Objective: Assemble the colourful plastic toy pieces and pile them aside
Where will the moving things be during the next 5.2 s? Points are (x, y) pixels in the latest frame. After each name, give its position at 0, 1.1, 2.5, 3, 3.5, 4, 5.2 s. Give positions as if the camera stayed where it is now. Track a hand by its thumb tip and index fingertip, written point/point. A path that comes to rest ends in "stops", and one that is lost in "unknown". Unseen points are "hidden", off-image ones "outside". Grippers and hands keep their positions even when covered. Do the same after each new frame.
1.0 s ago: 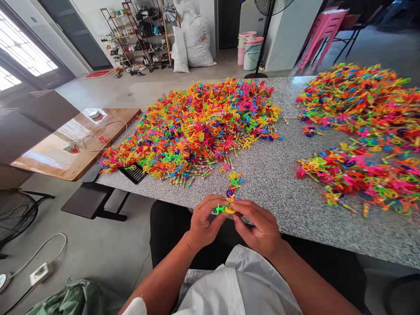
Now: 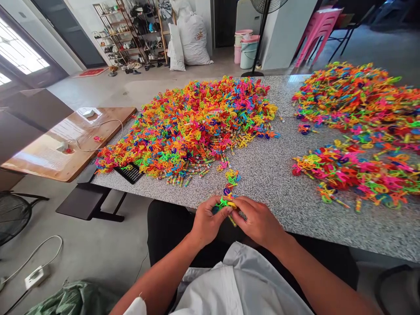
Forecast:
green and yellow plastic toy: (226, 203) (226, 198) (233, 193) (236, 195) (239, 194) (357, 143) hidden
yellow and light blue plastic toy: hidden hidden hidden hidden hidden (226, 196) (211, 188)
orange-red and purple plastic toy: (227, 191) (227, 191) (227, 191) (227, 191) (227, 191) (227, 191) (211, 185)
left hand: (231, 207)/(231, 205) (227, 198)/(232, 197) (231, 195)/(235, 193) (235, 198)/(238, 195) (236, 197)/(240, 191) (223, 196)/(220, 186) (209, 187)/(207, 187)
right hand: (234, 209)/(228, 207) (235, 199)/(231, 200) (235, 198)/(232, 189) (239, 200)/(235, 193) (240, 197)/(239, 190) (316, 165)/(314, 165) (215, 187)/(214, 189)

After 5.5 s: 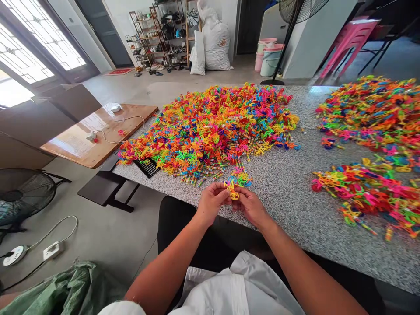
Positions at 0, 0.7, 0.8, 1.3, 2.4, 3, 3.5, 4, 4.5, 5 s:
yellow and light blue plastic toy: (233, 192) (235, 201) (235, 202) (240, 205) (240, 205) (236, 204) (236, 204) (238, 212) (224, 200) (217, 197)
orange-red and purple plastic toy: (228, 186) (231, 194) (231, 194) (233, 201) (236, 196) (238, 196) (242, 206) (247, 207) (256, 192) (263, 194)
left hand: (232, 190)/(227, 189) (235, 199)/(231, 203) (235, 200)/(232, 204) (240, 204)/(234, 212) (239, 204)/(236, 211) (236, 203)/(237, 204) (235, 201)/(233, 204) (239, 204)/(237, 209) (225, 197)/(223, 201) (220, 197)/(216, 197)
right hand: (234, 192)/(230, 194) (237, 199)/(236, 200) (238, 199)/(236, 200) (241, 205)/(241, 209) (244, 202)/(242, 204) (243, 205)/(243, 204) (242, 203)/(239, 202) (248, 203)/(248, 208) (258, 196)/(258, 198) (244, 168)/(245, 169)

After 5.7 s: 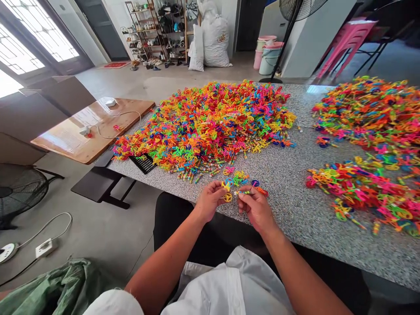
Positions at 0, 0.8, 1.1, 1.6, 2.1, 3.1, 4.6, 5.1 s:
yellow and light blue plastic toy: (227, 191) (237, 193) (266, 188) hidden hidden hidden hidden hidden
orange-red and purple plastic toy: (259, 188) (259, 188) (259, 188) (259, 188) (239, 191) (251, 198) hidden hidden
green and pink plastic toy: (234, 175) (234, 175) (234, 175) (234, 175) (234, 175) (234, 175) hidden (222, 179)
small striped stick: hidden hidden hidden hidden (255, 167) (251, 199) hidden hidden
left hand: (230, 190)/(225, 187) (236, 195)/(235, 198) (250, 193)/(247, 191) (251, 196)/(250, 198) (239, 198)/(230, 194) (244, 196)/(241, 199) (235, 181)/(234, 177) (218, 184)/(215, 176)
right hand: (239, 194)/(241, 191) (243, 196)/(243, 201) (280, 188)/(279, 192) (251, 164)/(249, 165) (256, 172)/(258, 170) (254, 198)/(251, 198) (301, 170)/(298, 170) (229, 162)/(234, 162)

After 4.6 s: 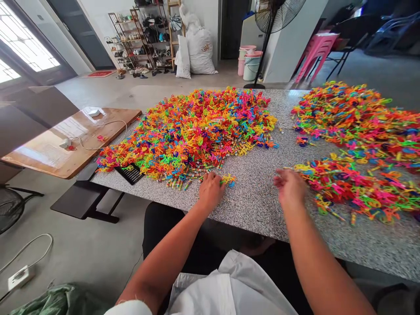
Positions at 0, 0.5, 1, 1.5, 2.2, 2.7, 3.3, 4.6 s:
green and pink plastic toy: hidden (210, 184) (209, 185) (217, 190) (217, 194) (221, 201) hidden hidden
small yellow and blue plastic piece: (229, 181) (229, 181) (229, 181) (229, 181) (229, 181) (229, 181) (229, 181) (208, 184)
small striped stick: hidden hidden (219, 170) (228, 190) (229, 196) (232, 201) hidden hidden
left hand: (224, 184)/(222, 181) (206, 189)/(203, 181) (203, 186)/(201, 187) (216, 192)/(216, 190) (217, 194)/(218, 193) (226, 202)/(221, 204) (220, 185)/(218, 185) (214, 189)/(211, 181)
right hand: (282, 170)/(280, 169) (217, 166)/(222, 166) (219, 175)/(219, 174) (228, 192)/(227, 190) (229, 198)/(227, 195) (234, 204)/(230, 201) (267, 168)/(265, 168) (238, 190)/(239, 191)

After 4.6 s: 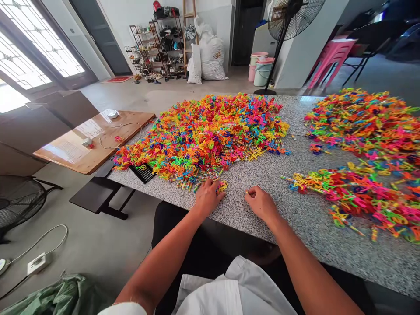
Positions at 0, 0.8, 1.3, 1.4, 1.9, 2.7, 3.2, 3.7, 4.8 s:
pink, orange and yellow plastic toy: hidden hidden hidden hidden (238, 157) (263, 183) (257, 190) (260, 199) hidden
small striped stick: (247, 192) (255, 194) (255, 194) (255, 194) (256, 196) (270, 201) (277, 203) (269, 204) hidden
left hand: (223, 193)/(220, 185) (227, 201)/(224, 195) (147, 148)/(141, 144) (176, 157)/(176, 153) (235, 168)/(231, 160) (261, 183)/(256, 180) (260, 195)/(256, 193) (262, 197)/(256, 201) (238, 189)/(235, 186)
right hand: (248, 195)/(249, 196) (252, 196)/(255, 197) (252, 195)/(255, 196) (253, 195)/(255, 196) (255, 198)/(257, 198) (270, 204)/(267, 201) (278, 202)/(278, 204) (271, 205)/(269, 203) (256, 175)/(253, 175)

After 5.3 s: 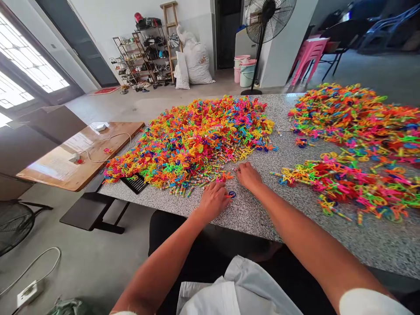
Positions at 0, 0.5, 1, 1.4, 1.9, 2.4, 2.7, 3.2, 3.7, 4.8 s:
blue, orange and purple plastic toy: (230, 194) (238, 196) (242, 203) (243, 201) (242, 204) (281, 180) hidden hidden hidden hidden
pink and orange plastic toy: (225, 177) (225, 177) (225, 177) (225, 177) (225, 177) (226, 178) (228, 177) (228, 189) (210, 190) (221, 191)
small striped stick: hidden hidden (254, 193) (249, 202) (249, 204) hidden hidden hidden hidden hidden
small striped stick: hidden hidden hidden hidden hidden hidden hidden hidden (241, 183) (238, 195)
left hand: (229, 200)/(228, 197) (237, 198)/(235, 192) (241, 206)/(241, 196) (242, 201)/(238, 185) (242, 204)/(240, 188) (227, 183)/(227, 176) (226, 183)/(228, 179) (227, 193)/(233, 187) (194, 187)/(192, 178) (222, 194)/(221, 192)
right hand: (238, 172)/(237, 170) (246, 202)/(244, 201) (256, 198)/(255, 197) (249, 204)/(248, 203) (249, 207)/(248, 206) (288, 185)/(288, 185) (253, 173)/(250, 173) (220, 168)/(220, 167) (243, 185)/(244, 184) (241, 197)/(241, 196)

